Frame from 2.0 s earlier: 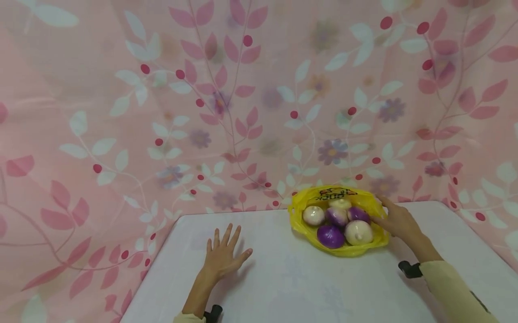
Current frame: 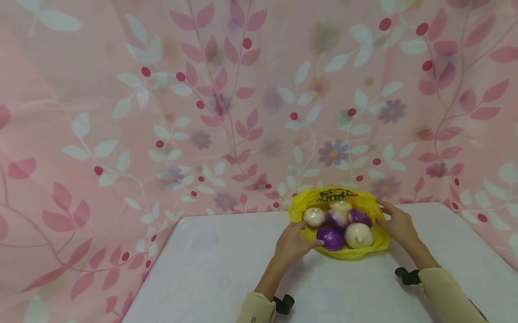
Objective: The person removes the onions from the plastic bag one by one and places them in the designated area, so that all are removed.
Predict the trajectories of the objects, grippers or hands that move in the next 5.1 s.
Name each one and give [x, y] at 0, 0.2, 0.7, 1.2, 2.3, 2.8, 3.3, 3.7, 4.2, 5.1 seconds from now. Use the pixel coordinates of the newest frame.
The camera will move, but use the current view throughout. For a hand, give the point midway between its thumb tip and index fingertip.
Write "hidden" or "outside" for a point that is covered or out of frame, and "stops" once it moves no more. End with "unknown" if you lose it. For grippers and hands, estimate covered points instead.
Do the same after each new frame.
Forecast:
dark purple onion: [330, 239] [330, 239] [330, 238] [331, 238] [304, 228] [282, 224] [267, 222] [255, 222] [242, 223] [239, 227]
left hand: [314, 233] [319, 234] [330, 235] [332, 237] [304, 227] [282, 223] [265, 221] [252, 220] [238, 223] [234, 225]

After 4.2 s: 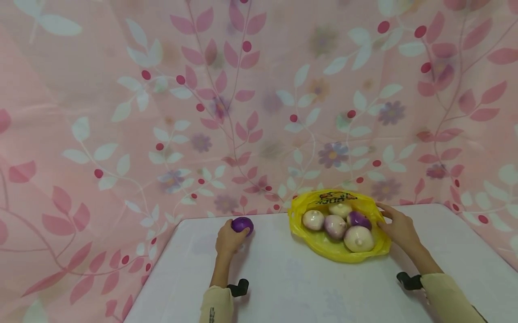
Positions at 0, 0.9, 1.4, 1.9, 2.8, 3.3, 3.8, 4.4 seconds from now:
left hand: [238, 226] [234, 228] [247, 221] [279, 223] [305, 214] [311, 217] [312, 220] [314, 221]

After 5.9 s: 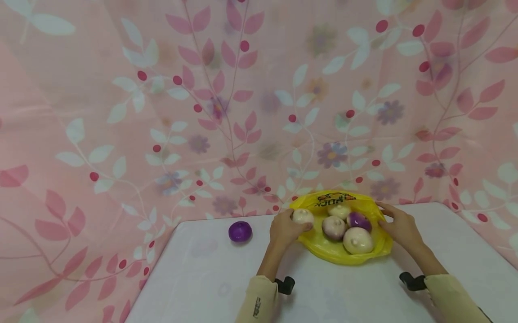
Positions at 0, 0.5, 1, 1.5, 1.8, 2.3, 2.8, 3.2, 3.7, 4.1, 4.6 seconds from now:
small white onion: [302, 219] [282, 214] [259, 212] [237, 211] [227, 213] [214, 223] [216, 231] stops
left hand: [303, 220] [283, 215] [257, 212] [237, 211] [226, 212] [212, 222] [214, 232] [215, 233] [211, 226] [227, 211] [260, 210]

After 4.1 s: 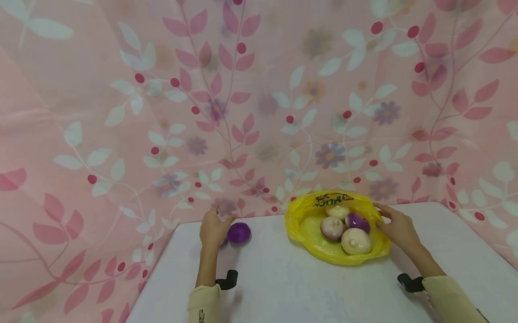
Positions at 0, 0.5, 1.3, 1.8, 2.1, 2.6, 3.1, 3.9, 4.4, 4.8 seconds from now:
purple and white onion: [332, 228] [332, 228] [332, 228] [332, 228] [332, 228] [332, 228] [333, 228] [321, 226] [304, 219] [286, 213]
left hand: [225, 213] [258, 212] [300, 221] [319, 224] [323, 225] [333, 231] [334, 230] [323, 228] [303, 218] [285, 212]

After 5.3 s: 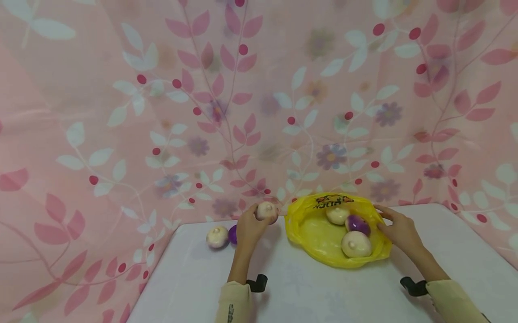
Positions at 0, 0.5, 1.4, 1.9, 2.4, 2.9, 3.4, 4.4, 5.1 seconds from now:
purple and white onion: [267, 213] [245, 211] [207, 213] [193, 226] [193, 235] [195, 239] [196, 240] hidden [196, 240]
left hand: [267, 212] [244, 211] [203, 213] [189, 224] [188, 236] [191, 240] [189, 240] [201, 223] [233, 222]

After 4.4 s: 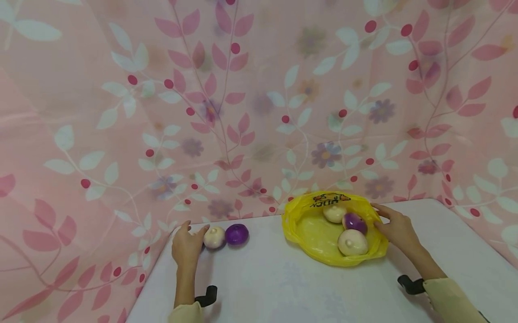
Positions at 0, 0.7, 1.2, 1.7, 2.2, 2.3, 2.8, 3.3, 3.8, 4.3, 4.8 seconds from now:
left hand: [197, 225] [229, 223] [256, 225] [279, 231] [298, 233] [302, 234] [325, 239] [341, 242] [346, 242] [349, 243] [353, 249]

